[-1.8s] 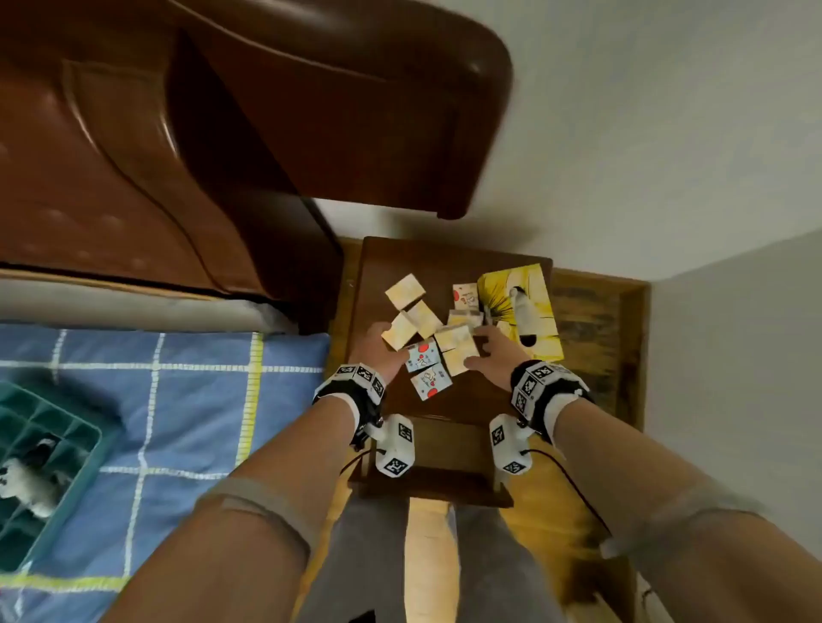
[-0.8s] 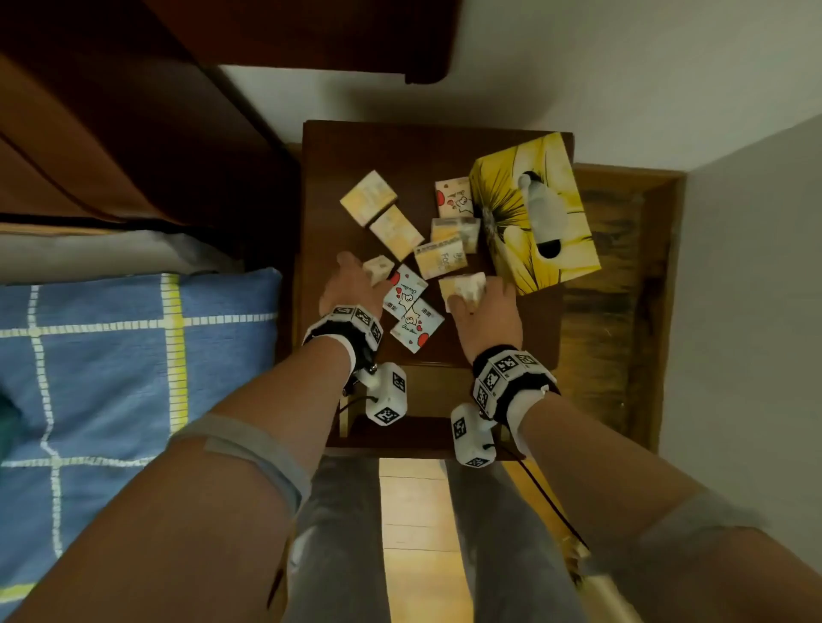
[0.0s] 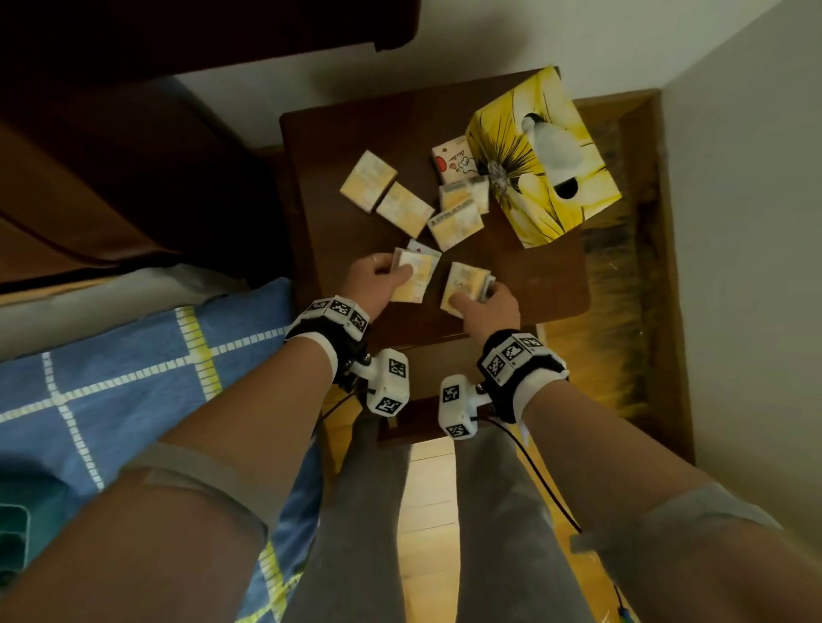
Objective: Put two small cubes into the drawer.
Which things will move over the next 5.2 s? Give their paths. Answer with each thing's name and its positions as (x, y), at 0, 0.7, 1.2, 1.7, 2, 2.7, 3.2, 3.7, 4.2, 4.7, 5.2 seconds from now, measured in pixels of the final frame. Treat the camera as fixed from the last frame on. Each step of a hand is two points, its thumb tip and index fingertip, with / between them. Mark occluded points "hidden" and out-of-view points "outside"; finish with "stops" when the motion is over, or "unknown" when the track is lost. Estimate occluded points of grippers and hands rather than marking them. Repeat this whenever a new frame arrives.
small yellow tissue pack: (412, 275) (434, 312) (443, 394) (439, 386) (439, 373) (424, 379) (406, 383) (408, 393) stops
small yellow tissue pack: (466, 289) (471, 308) (479, 391) (466, 381) (462, 366) (449, 374) (424, 378) (428, 386) stops
left hand: (408, 266)/(403, 259) (446, 303)/(412, 298) (448, 388)/(427, 370) (439, 388)/(420, 366) (439, 374)/(423, 355) (383, 380)/(388, 371) (393, 381)/(378, 368) (387, 380)/(376, 366) (388, 380)/(375, 366) (386, 380)/(372, 368) (392, 355)/(393, 357)
right hand: (444, 293)/(472, 289) (466, 317)/(483, 288) (483, 389)/(477, 359) (464, 380)/(475, 363) (467, 372)/(468, 355) (449, 379)/(450, 349) (417, 390)/(412, 355) (433, 387)/(423, 360) (432, 390)/(424, 353) (442, 374)/(449, 357) (477, 320)/(471, 312)

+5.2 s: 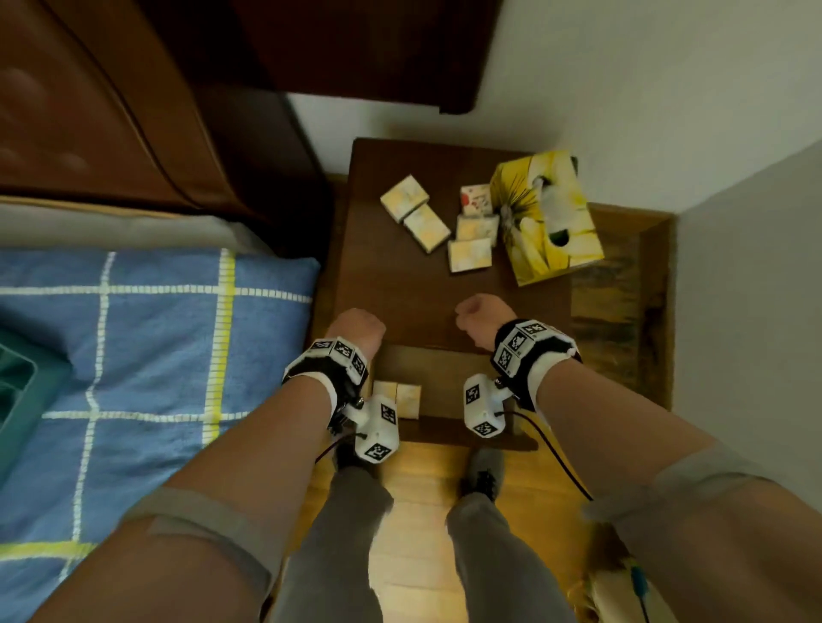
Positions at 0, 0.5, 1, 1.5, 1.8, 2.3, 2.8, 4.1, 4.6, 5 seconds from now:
small yellow tissue pack: (426, 227) (426, 227) (439, 257) (418, 275) (393, 236) (417, 198) (416, 214) (390, 230) (385, 249) (380, 299)
small yellow tissue pack: (470, 254) (470, 254) (462, 269) (460, 267) (454, 247) (453, 205) (437, 213) (407, 219) (402, 238) (401, 297)
small yellow tissue pack: (477, 229) (477, 229) (473, 241) (469, 253) (469, 257) stops
small pink cartoon tissue pack: (477, 199) (477, 199) (477, 199) (477, 199) (477, 199) (477, 199) (456, 199) hidden hidden hidden
left hand: (376, 324)/(378, 332) (418, 247)/(408, 212) (416, 239)/(423, 225) (407, 285)/(396, 259) (397, 240)/(381, 239) (410, 193)/(395, 196) (412, 210)/(399, 168) (377, 244)/(382, 206) (373, 268)/(378, 229) (373, 326)/(374, 281)
right hand: (457, 318)/(455, 315) (471, 266)/(470, 211) (453, 289)/(473, 252) (454, 279)/(482, 242) (454, 259)/(464, 232) (457, 205)/(478, 203) (441, 213)/(477, 178) (416, 253)/(419, 207) (411, 270)/(415, 228) (408, 322)/(410, 279)

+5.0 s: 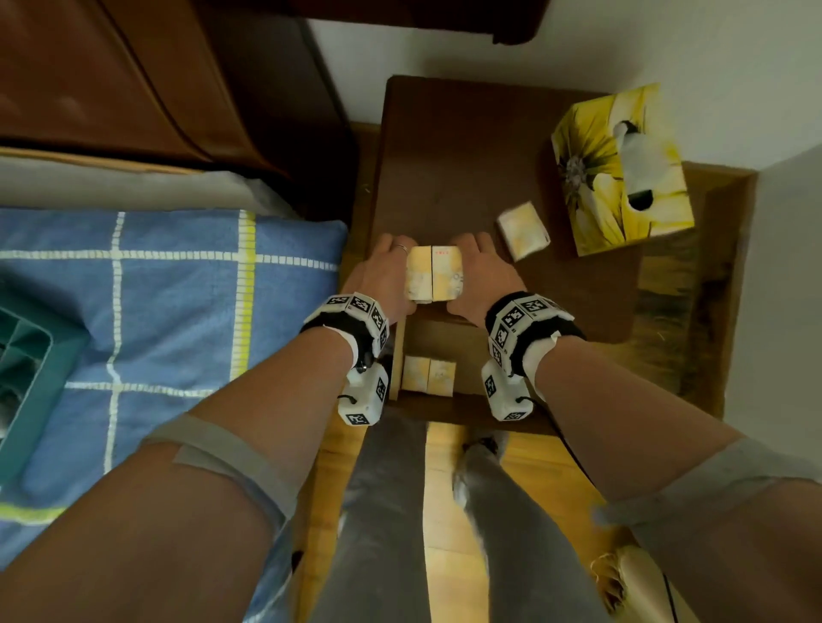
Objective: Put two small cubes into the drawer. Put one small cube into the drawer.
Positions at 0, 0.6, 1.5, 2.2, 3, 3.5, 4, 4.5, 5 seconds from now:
small yellow tissue pack: (419, 274) (431, 390) (425, 383) hidden hidden (415, 381) stops
small yellow tissue pack: (447, 274) (453, 396) (449, 385) (442, 383) stops
small yellow tissue pack: (523, 231) (523, 231) (523, 231) (523, 231) (523, 231) (522, 226) (471, 281) (445, 354) (422, 337)
left hand: (412, 305)/(413, 253) (420, 419)/(427, 368) (411, 380)/(420, 363) (420, 391)/(424, 355) (428, 379)/(433, 350) (405, 319)/(407, 273) (398, 315)/(399, 273) (371, 353)/(342, 314) (379, 368)/(371, 355)
right hand: (453, 301)/(456, 251) (452, 427)/(463, 379) (439, 387)/(457, 353) (445, 385)/(449, 389) (476, 376)/(470, 374) (498, 290)/(501, 244) (483, 311)/(483, 281) (440, 365)/(455, 356) (424, 344)/(434, 355)

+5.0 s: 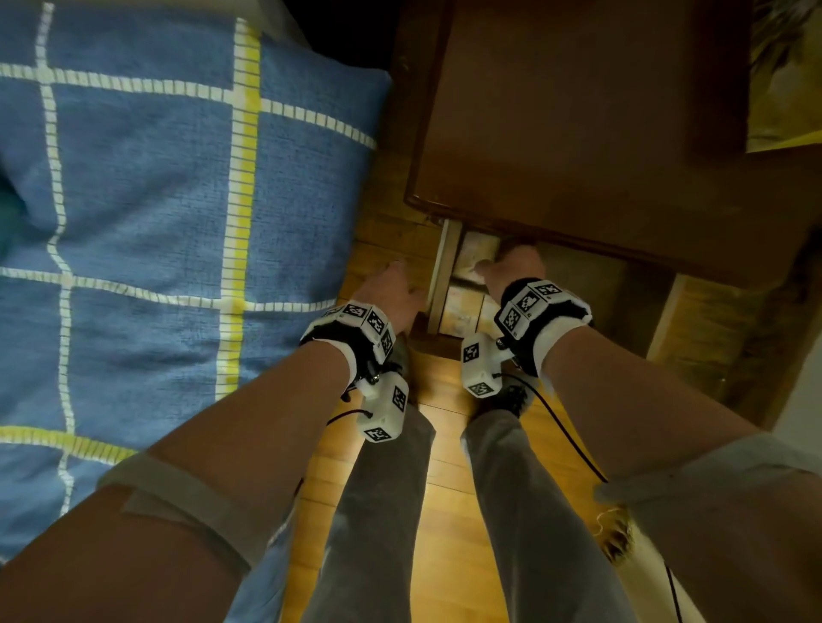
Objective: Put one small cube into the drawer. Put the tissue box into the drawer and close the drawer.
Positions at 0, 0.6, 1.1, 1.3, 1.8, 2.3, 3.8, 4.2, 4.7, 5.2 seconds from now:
yellow floral tissue box: (786, 77) (786, 77) (786, 77) outside (800, 35) (638, 194) (608, 320) (601, 310) stops
left hand: (420, 289)/(409, 272) (422, 287)/(416, 259) (562, 196)/(557, 188) (686, 136)/(651, 154) (699, 138)/(661, 162) (701, 202)/(642, 178) (620, 305)/(587, 326) (569, 348)/(570, 329) (501, 348)/(493, 372) (461, 384)/(454, 399)
right hand: (480, 265)/(494, 279) (472, 274)/(469, 259) (725, 203)/(726, 175) outside (801, 135)/outside (722, 243)/(746, 229) (650, 319)/(669, 364) (651, 339)/(660, 330) (602, 382)/(597, 408) (575, 379)/(571, 407)

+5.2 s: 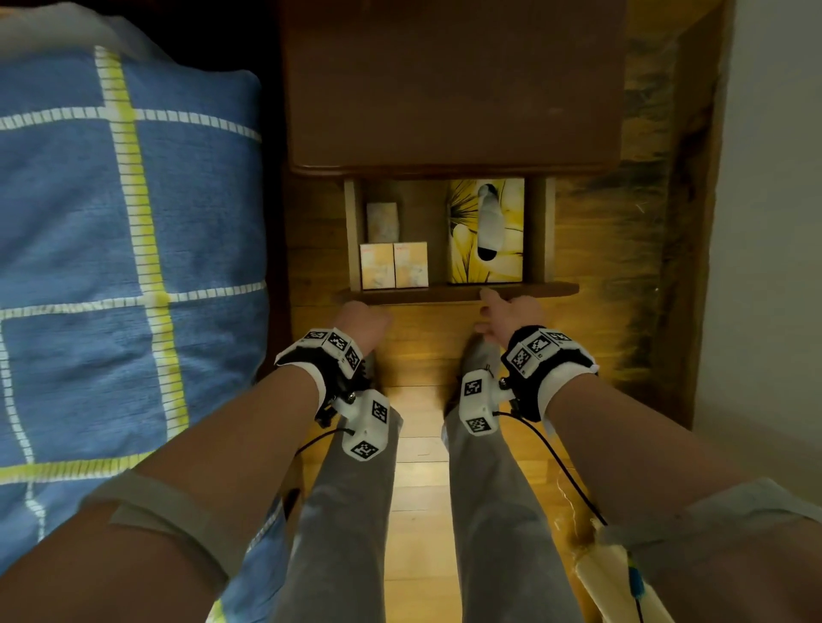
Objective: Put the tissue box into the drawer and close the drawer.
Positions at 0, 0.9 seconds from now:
wooden nightstand drawer: (450, 240) (447, 167)
left hand: (385, 321)/(378, 332) (372, 220)/(364, 180)
right hand: (480, 289)/(483, 314) (482, 223)/(498, 184)

